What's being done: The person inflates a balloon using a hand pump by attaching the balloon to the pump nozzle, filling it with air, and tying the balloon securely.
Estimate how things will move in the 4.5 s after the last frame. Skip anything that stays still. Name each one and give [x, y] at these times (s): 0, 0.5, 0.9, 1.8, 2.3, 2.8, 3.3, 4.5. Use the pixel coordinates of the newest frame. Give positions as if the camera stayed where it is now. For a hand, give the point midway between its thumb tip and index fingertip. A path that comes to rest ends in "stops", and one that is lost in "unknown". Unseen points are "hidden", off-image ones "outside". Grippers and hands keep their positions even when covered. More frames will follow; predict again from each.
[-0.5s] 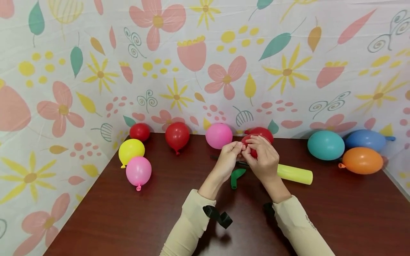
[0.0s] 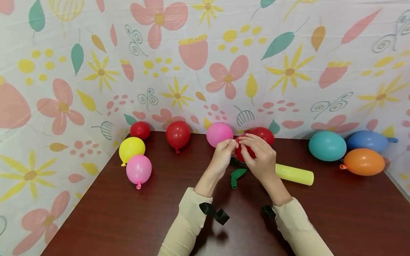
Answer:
inflated red balloon: [246, 148] [248, 149] [252, 144] [244, 147] [235, 146] [235, 159] [229, 168] [232, 166]
left hand: [244, 145] [246, 146] [247, 146] [246, 146] [240, 145] [247, 142] [250, 154] [247, 146]
right hand: [248, 143] [251, 142] [260, 138] [249, 146] [245, 146] [246, 142] [253, 138] [251, 137]

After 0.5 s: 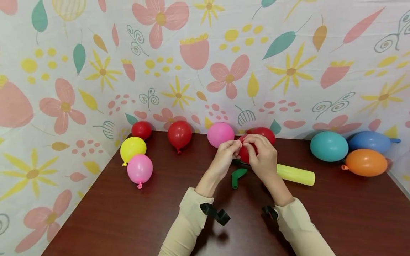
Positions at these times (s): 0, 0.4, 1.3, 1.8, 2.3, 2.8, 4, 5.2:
inflated red balloon: [248, 149] [252, 145] [244, 147] [237, 147] [236, 160] [230, 168] [233, 165] [192, 159]
left hand: [247, 146] [248, 146] [247, 146] [241, 145] [248, 142] [251, 154] [248, 146] [214, 145]
right hand: [252, 142] [261, 138] [250, 146] [246, 146] [247, 141] [254, 138] [252, 137] [280, 146]

